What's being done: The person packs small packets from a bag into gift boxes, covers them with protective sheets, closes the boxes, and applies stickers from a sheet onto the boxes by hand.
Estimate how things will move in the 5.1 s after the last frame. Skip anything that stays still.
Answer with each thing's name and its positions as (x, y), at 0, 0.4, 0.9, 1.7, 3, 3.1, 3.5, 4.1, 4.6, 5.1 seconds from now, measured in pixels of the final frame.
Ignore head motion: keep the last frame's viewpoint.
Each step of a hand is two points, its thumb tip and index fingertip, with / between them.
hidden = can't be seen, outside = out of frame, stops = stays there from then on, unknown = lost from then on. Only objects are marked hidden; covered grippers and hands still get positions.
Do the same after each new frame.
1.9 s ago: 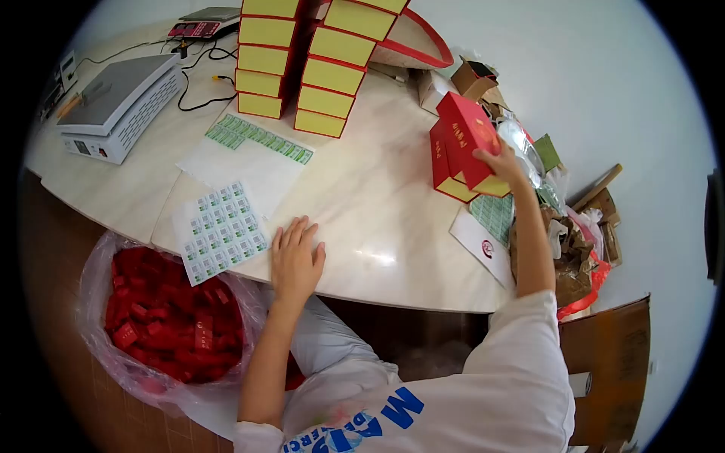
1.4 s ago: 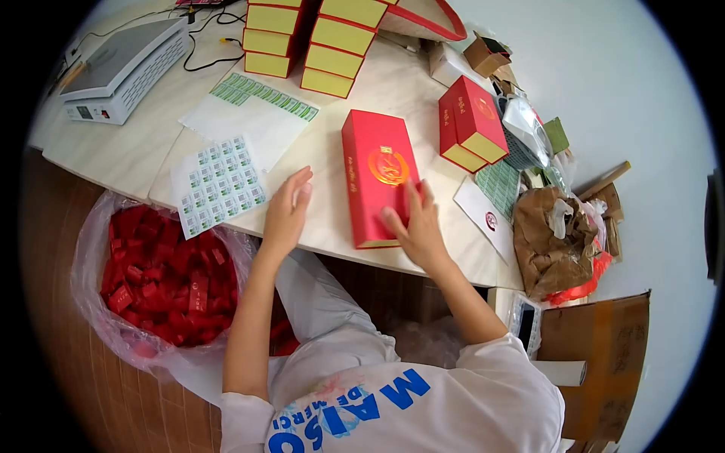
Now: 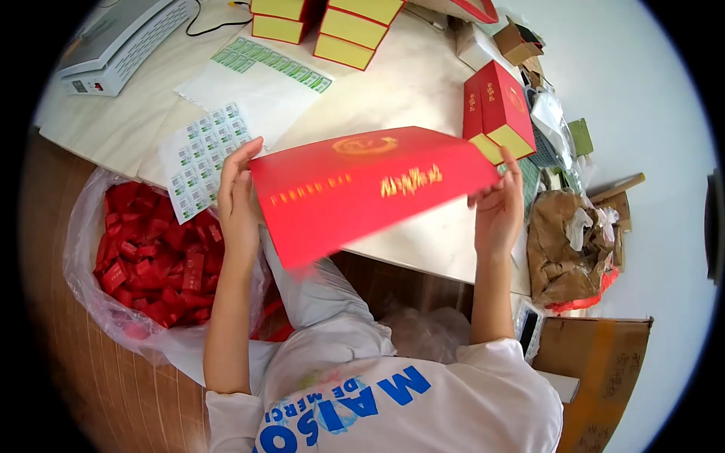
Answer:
red gift box with gold interior: (368, 187) (341, 159) (332, 160) (312, 161) stops
bunch of red packets: hidden hidden hidden hidden hidden hidden (178, 316) (183, 326) (181, 337) (186, 336)
left hand: (248, 163)/(254, 144) (264, 120)/(271, 125) (230, 134)/(239, 128) (235, 321)/(231, 318) (198, 309)/(199, 303) (195, 307)/(194, 300) (175, 328)/(183, 321) (188, 328)/(170, 322) (206, 336)/(169, 324) (205, 338)/(170, 326)
right hand: (511, 175)/(501, 150) (410, 179)/(451, 150) (392, 197)/(381, 182) (222, 300)/(225, 293) (137, 203)/(142, 178) (139, 222)/(137, 196) (186, 307)/(171, 291) (196, 333)/(180, 318) (180, 340)/(170, 334) (187, 330)/(180, 326)

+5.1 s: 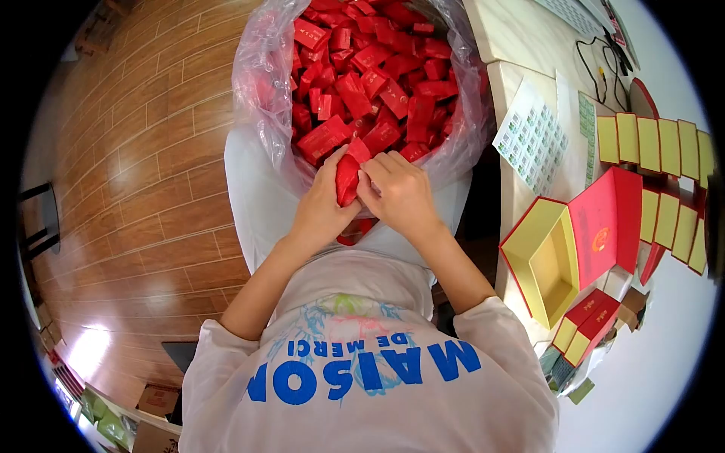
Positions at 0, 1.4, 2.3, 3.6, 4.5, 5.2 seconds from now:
bunch of red packets: (349, 176) (311, 171) (317, 170) (488, 201) (573, 270) (568, 270)
left hand: (354, 199)/(342, 146) (324, 157)/(310, 148) (330, 162)/(313, 146) (506, 210)/(499, 140) (586, 251)/(583, 229) (577, 261)/(584, 235)
right hand: (363, 179)/(367, 169) (355, 137)/(366, 133) (374, 152)/(379, 133) (548, 273)/(557, 270) (593, 256)/(586, 240) (582, 253)/(576, 241)

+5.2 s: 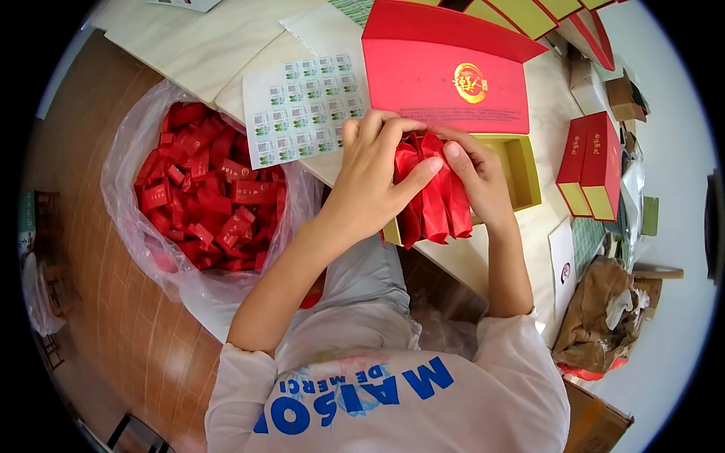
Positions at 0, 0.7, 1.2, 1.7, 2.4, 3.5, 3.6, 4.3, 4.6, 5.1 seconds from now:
red gift box with gold interior: (459, 130) (454, 153) (464, 138) (450, 146) stops
bunch of red packets: (431, 189) (418, 187) (416, 167) (417, 186) stops
bunch of red packets: hidden hidden hidden hidden (208, 228) (239, 242) (234, 250) (224, 253) (223, 252) (237, 245)
left hand: (434, 167)/(416, 129) (423, 223)/(377, 152) (435, 208)/(382, 160) (248, 260)/(244, 247) (205, 257)/(198, 250) (235, 247)/(236, 231) (222, 241)/(226, 232) (208, 245)/(210, 243) (207, 246)/(207, 241) (221, 242)/(218, 233)
right hand: (441, 146)/(434, 135) (450, 139)/(452, 159) (419, 166)/(433, 151) (220, 240)/(211, 218) (206, 212)/(209, 211) (236, 226)/(220, 206) (241, 203)/(231, 177) (250, 234)/(221, 218) (220, 243)/(220, 209) (207, 220)/(221, 215)

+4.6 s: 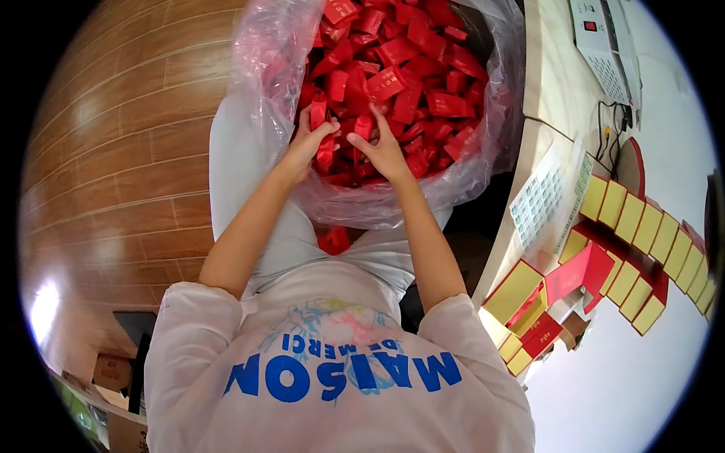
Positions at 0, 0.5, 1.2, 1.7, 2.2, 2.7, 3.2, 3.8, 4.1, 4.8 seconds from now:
bunch of red packets: (322, 134) (342, 148) (345, 142) (472, 241) (551, 328) (522, 320) (513, 313) (528, 314) (528, 314) hidden
left hand: (338, 123)/(323, 107) (363, 147)/(340, 116) (371, 139)/(341, 100) (504, 263)/(507, 189) (561, 341)/(582, 312) (547, 317)/(548, 304) (538, 303)/(555, 297) (499, 334)/(520, 321) (350, 197)/(360, 183) (343, 168)/(325, 138)
right hand: (349, 136)/(373, 107) (365, 105)/(367, 112) (427, 151)/(431, 149) (509, 258)/(521, 228) (568, 334)/(570, 317) (548, 318)/(548, 302) (536, 308)/(550, 298) (556, 337)/(554, 331) (443, 247)/(450, 239) (391, 132)/(384, 133)

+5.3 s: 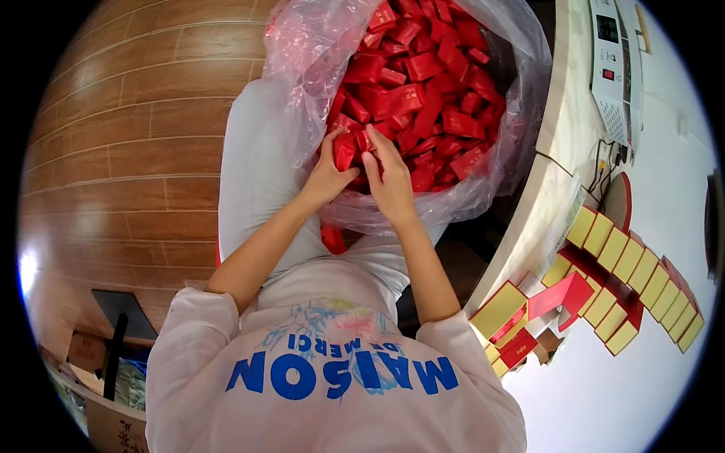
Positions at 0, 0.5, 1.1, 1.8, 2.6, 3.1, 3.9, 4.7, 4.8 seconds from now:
bunch of red packets: (348, 149) (345, 151) (341, 142) (343, 158) (354, 155) (385, 174) (534, 368) (510, 338) (511, 337)
left hand: (358, 168)/(339, 129) (355, 166)/(345, 130) (354, 140)/(350, 135) (346, 134)/(356, 141) (363, 143)/(371, 141) (394, 173)/(372, 137) (532, 377)/(557, 351) (527, 334)/(531, 320) (527, 332)/(534, 321)
right hand: (366, 152)/(372, 133) (371, 110)/(377, 107) (380, 134)/(374, 134) (392, 117)/(399, 107) (388, 99)/(399, 73) (425, 182)/(416, 183) (547, 373)/(555, 360) (529, 334)/(527, 319) (527, 333)/(534, 320)

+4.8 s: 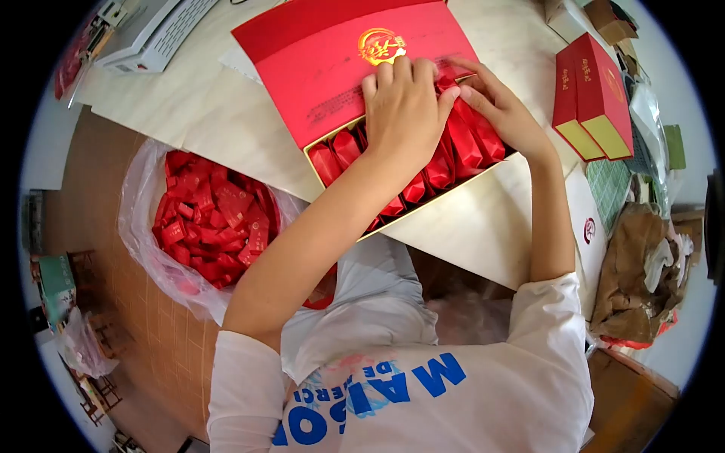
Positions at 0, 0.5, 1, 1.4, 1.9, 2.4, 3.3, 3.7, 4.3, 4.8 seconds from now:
red gift box with gold interior: (391, 119) (398, 125) (379, 130) (365, 120) (299, 172) stops
bunch of red packets: (467, 128) (448, 133) (426, 141) (439, 130) hidden hidden hidden hidden hidden hidden
bunch of red packets: hidden hidden hidden hidden hidden (220, 241) (236, 268) (234, 270) (234, 267) (242, 262)
left hand: (456, 91)/(430, 73) (294, 122)/(281, 97) (351, 191)/(294, 153) (315, 214)/(280, 170) (241, 281)/(239, 274) (230, 257)/(234, 253) (220, 261)/(234, 254) (213, 268)/(224, 253) (220, 261)/(231, 260) (226, 258)/(239, 258)
right hand: (462, 88)/(450, 64) (449, 104)/(466, 92) (391, 109)/(421, 86) (415, 105)/(445, 79) (215, 261)/(211, 254) (215, 224)/(221, 226) (240, 197)/(247, 172) (238, 255)/(224, 264) (222, 222)/(216, 222) (229, 225)/(232, 209)

